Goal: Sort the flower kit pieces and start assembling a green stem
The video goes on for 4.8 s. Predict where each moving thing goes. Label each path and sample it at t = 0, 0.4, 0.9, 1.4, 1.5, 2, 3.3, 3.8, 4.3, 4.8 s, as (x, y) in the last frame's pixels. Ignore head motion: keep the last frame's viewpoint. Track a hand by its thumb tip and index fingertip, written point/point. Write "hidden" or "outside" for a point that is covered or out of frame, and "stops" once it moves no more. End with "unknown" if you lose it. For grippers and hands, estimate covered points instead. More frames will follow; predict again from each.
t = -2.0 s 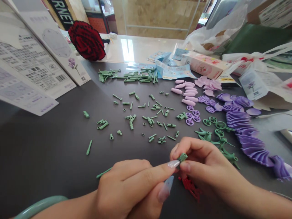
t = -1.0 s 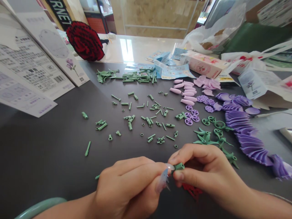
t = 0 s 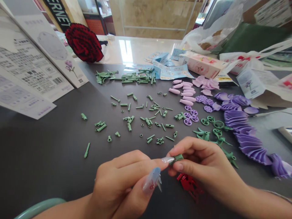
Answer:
green angled stem connector: (178, 158) (177, 158) (177, 159) (177, 155) (177, 153) (172, 157) (163, 159) (166, 160) (169, 161) (172, 162)
left hand: (156, 180)/(179, 170) (154, 169)/(178, 170) (155, 154)/(175, 167) (156, 149)/(168, 153) (153, 143)/(159, 143) (164, 148)/(156, 167) (180, 196)/(156, 209) (186, 207)/(157, 216) (186, 206)/(159, 216) (182, 206)/(160, 216)
right hand: (167, 167)/(171, 160) (164, 167)/(168, 159) (167, 166)/(174, 160) (172, 158)/(173, 158) (173, 155)/(168, 152) (169, 158)/(169, 155) (176, 156)/(162, 163) (194, 174)/(172, 178) (190, 172)/(176, 177) (180, 158)/(174, 168)

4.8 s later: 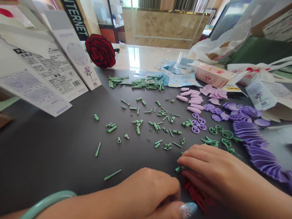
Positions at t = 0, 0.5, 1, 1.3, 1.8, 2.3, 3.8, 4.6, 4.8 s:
bunch of green tube connectors: (187, 123) (187, 123) (188, 124) (188, 123) (182, 128) (181, 130) hidden (202, 128) hidden
left hand: (193, 214)/outside (190, 213)/outside (186, 211)/(170, 216) (187, 216)/outside (187, 213)/(171, 217) (188, 215)/outside (188, 215)/outside (188, 218)/outside (187, 218)/outside
right hand: (188, 165)/(183, 175) (194, 124)/(183, 121) (192, 126)/(183, 125) (191, 126)/(184, 124) (190, 132)/(185, 130) (185, 133)/(185, 133) (197, 123)/(190, 123) (197, 127)/(196, 132) (185, 130)/(200, 138)

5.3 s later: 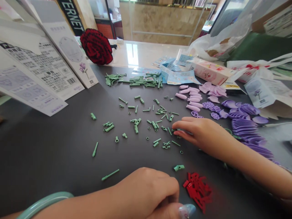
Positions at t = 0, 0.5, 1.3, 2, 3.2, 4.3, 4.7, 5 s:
bunch of green tube connectors: hidden hidden hidden (186, 98) hidden hidden hidden (147, 97)
left hand: (184, 218)/outside (186, 213)/outside (188, 218)/outside (187, 216)/(167, 218) outside outside outside outside/(163, 214)
right hand: (177, 132)/(174, 134) (180, 131)/(185, 136) (179, 119)/(178, 120) (177, 96)/(184, 97) (153, 123)/(154, 125) (139, 95)/(142, 100) (140, 100)/(143, 103) (141, 92)/(142, 97)

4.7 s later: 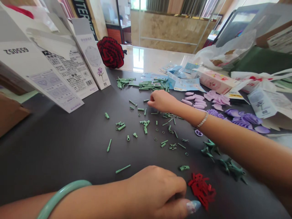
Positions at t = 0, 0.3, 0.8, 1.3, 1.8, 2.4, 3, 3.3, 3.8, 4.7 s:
bunch of green tube connectors: hidden (158, 101) (158, 104) (158, 107) (159, 111) (171, 115) (190, 120) (203, 124) (169, 131) hidden
left hand: (192, 216)/(173, 210) (193, 212)/(172, 203) (191, 210)/(172, 207) (190, 213)/(172, 209) (190, 215)/(174, 212) (188, 215)/(172, 211) (187, 218)/(172, 215) (185, 218)/(172, 214) (187, 218)/(173, 216) outside/(174, 217)
right hand: (149, 103)/(152, 106) (153, 97)/(154, 101) (139, 124)/(140, 126) (143, 130)/(142, 131) (152, 100)/(154, 109) (148, 123)/(146, 122) (151, 130)/(160, 132) (193, 118)/(202, 130) (151, 122)/(165, 132) (108, 107)/(117, 110)

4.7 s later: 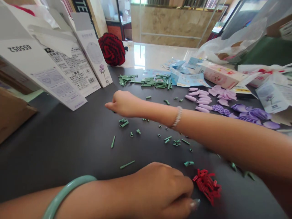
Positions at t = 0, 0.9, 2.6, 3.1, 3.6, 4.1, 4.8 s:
bunch of green tube connectors: hidden (220, 144) hidden hidden hidden hidden (227, 205)
left hand: (194, 215)/(179, 211) (187, 204)/(179, 207) stops
right hand: (111, 103)/(120, 106) (195, 146)/(191, 150) unknown

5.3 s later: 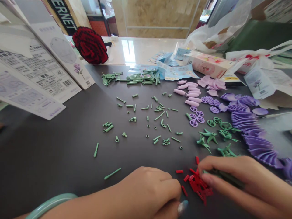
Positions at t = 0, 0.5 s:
bunch of green tube connectors: (226, 177) (204, 160)
left hand: (176, 207)/(169, 215) outside/(176, 189)
right hand: (198, 175)/(194, 180) (221, 166)/(200, 167)

